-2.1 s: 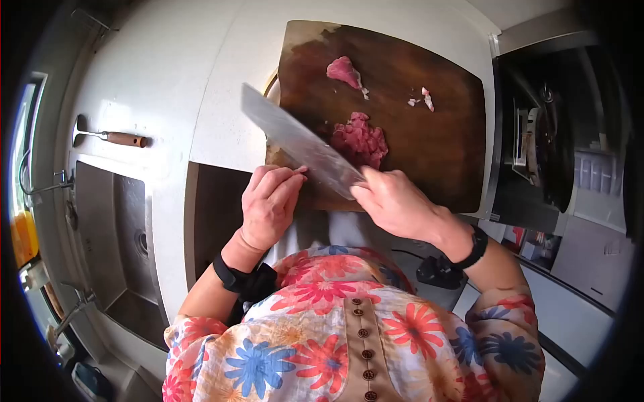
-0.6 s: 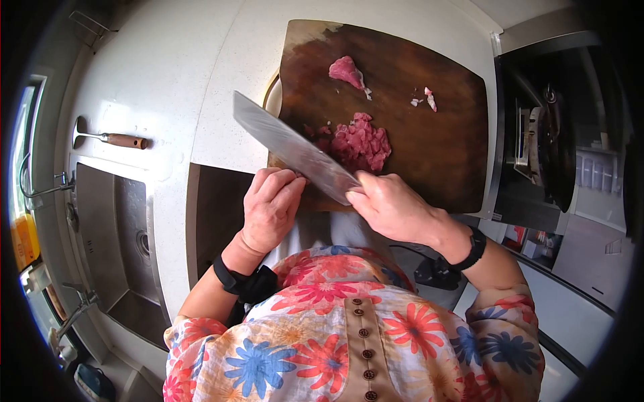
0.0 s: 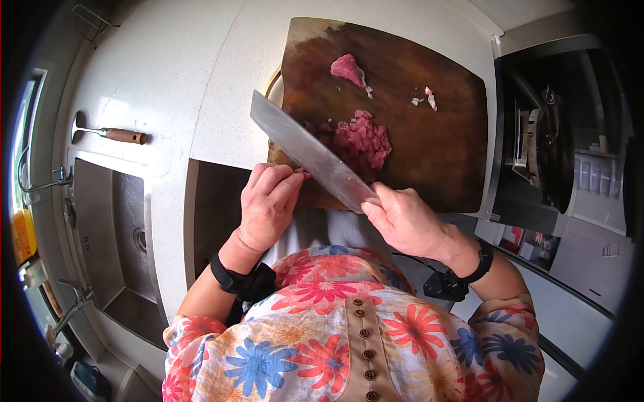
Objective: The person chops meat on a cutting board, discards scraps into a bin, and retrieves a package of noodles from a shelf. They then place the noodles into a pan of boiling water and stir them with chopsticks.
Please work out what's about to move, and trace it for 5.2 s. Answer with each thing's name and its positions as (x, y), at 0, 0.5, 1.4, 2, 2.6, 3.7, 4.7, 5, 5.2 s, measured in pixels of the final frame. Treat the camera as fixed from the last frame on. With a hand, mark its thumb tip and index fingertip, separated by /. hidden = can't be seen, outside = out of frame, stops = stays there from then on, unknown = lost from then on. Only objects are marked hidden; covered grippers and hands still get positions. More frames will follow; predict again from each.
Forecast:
steel cleaver: (312, 153) (307, 147) (303, 150) (391, 121) (431, 139) (351, 148) (355, 147) (351, 143) (338, 152)
large chunk of raw meat: (347, 69) (347, 69) (347, 69) (354, 71) (360, 72) (308, 147) (329, 168) (320, 153) (314, 161)
right hand: (365, 206)/(377, 205) (365, 200)/(377, 199) (359, 193)/(373, 194) (425, 195)/(431, 197) (455, 208)/(460, 210) (402, 200)/(408, 198) (400, 199)/(408, 199) (403, 201)/(412, 203) (401, 207)/(410, 206)

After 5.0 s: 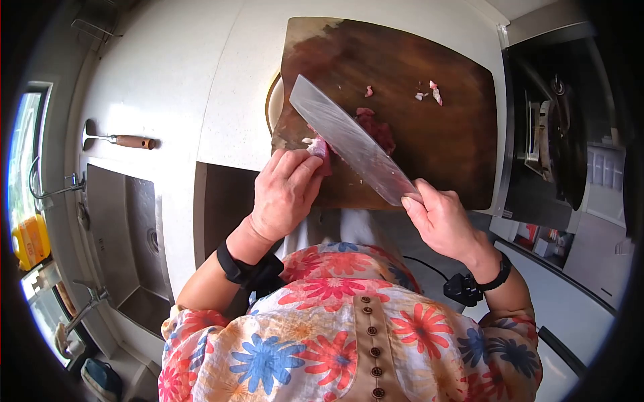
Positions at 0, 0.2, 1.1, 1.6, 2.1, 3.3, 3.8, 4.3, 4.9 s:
steel cleaver: (351, 142) (338, 152) (306, 139) (365, 114) (352, 136) (337, 152) (292, 123) (335, 140) (335, 138)
large chunk of raw meat: (320, 153) (315, 161) (265, 147) (313, 91) stops
cut piece of raw meat: hidden hidden hidden (317, 151) (312, 161) (318, 161) (318, 162) (323, 161) (310, 166)
left hand: (317, 178)/(321, 161) (304, 175)/(314, 160) (260, 148)/(262, 143) (305, 134)/(313, 117) (305, 165)/(313, 156) (318, 172)/(323, 167) (319, 176)/(324, 169) (322, 166)/(323, 158) (304, 167)/(309, 160)
right hand: (406, 200)/(415, 202) (402, 206)/(412, 205) (366, 184)/(381, 184) (408, 188)/(418, 190) (398, 203)/(408, 205) (388, 217)/(397, 214) (353, 180)/(360, 177) (385, 198)/(396, 195) (384, 196)/(394, 190)

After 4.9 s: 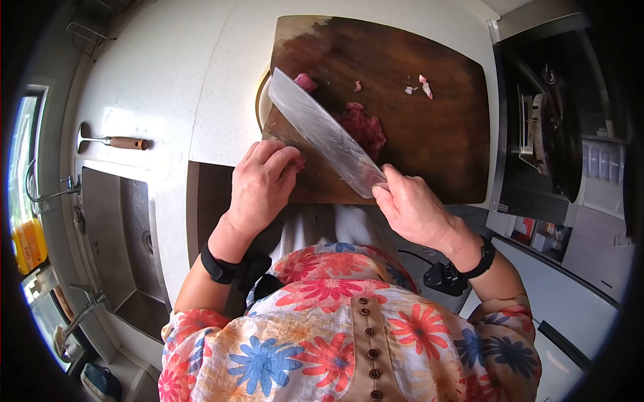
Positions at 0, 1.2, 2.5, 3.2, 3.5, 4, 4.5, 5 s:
steel cleaver: (324, 133) (311, 133) (278, 120) (308, 140) (309, 140) (319, 147) (275, 121) (305, 137)
left hand: (293, 162)/(299, 155) (292, 155)/(293, 149) (293, 156)/(295, 150) (291, 159)/(295, 150) (290, 157)/(292, 150) (289, 157)/(291, 152) (291, 160)/(294, 153) (284, 162)/(285, 154)
right hand: (375, 189)/(385, 183) (371, 187)/(380, 183) (342, 167)/(353, 165) (367, 191)/(378, 188) (371, 190)/(382, 187) (381, 198)/(393, 192) (334, 164)/(348, 165) (369, 192)/(380, 187)

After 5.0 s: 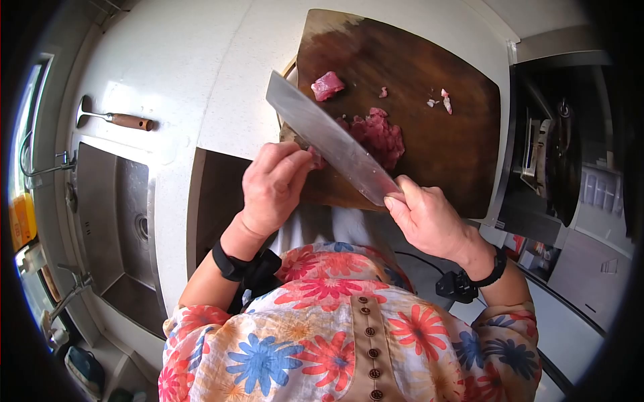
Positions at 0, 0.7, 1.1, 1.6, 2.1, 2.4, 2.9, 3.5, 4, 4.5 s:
steel cleaver: (330, 139) (318, 131) (323, 146) (292, 122) (388, 113) (404, 145) (430, 152) (481, 185) (487, 178) (416, 171)
thin strip of sinew: hidden hidden hidden hidden (307, 150) (310, 119) (308, 132) (388, 111) (446, 100) (446, 100)
left hand: (304, 161)/(307, 154) (309, 165)/(315, 158) (305, 168)/(311, 161) (305, 168)/(312, 163) (298, 129)/(304, 120) (309, 88)/(312, 82) (307, 106)/(307, 104) (497, 90)/(497, 84) (423, 71)/(425, 63) (320, 92)/(327, 75)
right hand: (389, 201)/(399, 198) (376, 185)/(387, 184) (379, 202)/(390, 201) (350, 171)/(364, 171) (428, 196)/(438, 199) (439, 222)/(447, 223) (451, 225)/(456, 229) (482, 243)/(481, 243) (492, 236)/(491, 236) (459, 230)/(465, 229)

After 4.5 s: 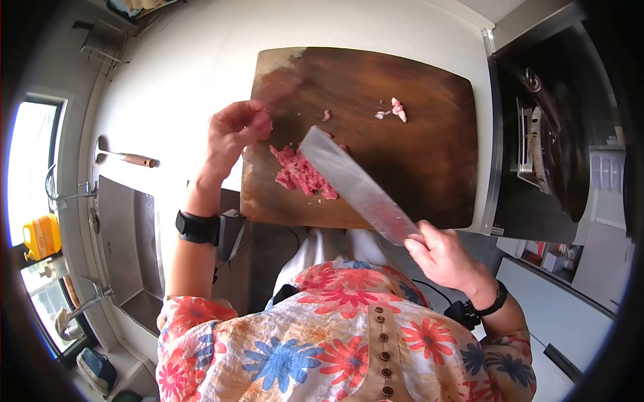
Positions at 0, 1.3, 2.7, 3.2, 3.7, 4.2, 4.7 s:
steel cleaver: (356, 186) (294, 183) (311, 175) (302, 178) (286, 179) (286, 172) (271, 163)
large chunk of raw meat: (260, 125) (264, 185) (277, 184) (276, 175) (274, 179) stops
left hand: (260, 128)/(265, 112) (259, 193)/(256, 182) (273, 186)/(275, 174) (272, 183)/(273, 174) (269, 183)/(270, 177) stops
right hand: (409, 242)/(419, 240) (342, 235)/(355, 236) (355, 231)/(365, 228) (351, 232)/(358, 227) (343, 229)/(348, 223) (341, 222)/(351, 219) (324, 206)/(334, 203)

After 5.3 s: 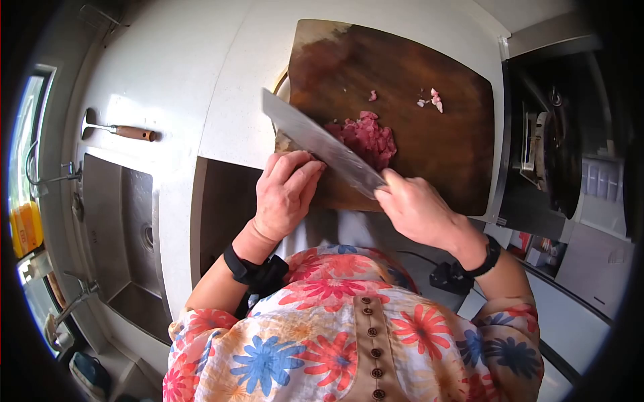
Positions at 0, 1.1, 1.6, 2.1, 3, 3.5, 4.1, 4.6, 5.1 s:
steel cleaver: (322, 144) (319, 147) (291, 134) (326, 159) (308, 157) (329, 149) (324, 162) (298, 142) (316, 156)
large chunk of raw meat: (321, 165) (317, 165) (316, 168) (315, 172) (312, 177) (305, 172) (311, 176) stops
left hand: (313, 174)/(319, 165) (313, 171)/(318, 164) (314, 174)/(319, 166) (308, 176)/(312, 167) (304, 179)/(312, 170) (299, 180)/(297, 166) (303, 177)/(307, 170) stops
right hand: (380, 192)/(389, 189) (380, 196)/(389, 192) (354, 182)/(365, 181) (386, 209)/(398, 206) (373, 205)/(382, 201) (388, 203)/(398, 199) (387, 211)/(398, 207) (361, 185)/(371, 184) (374, 208)/(384, 204)

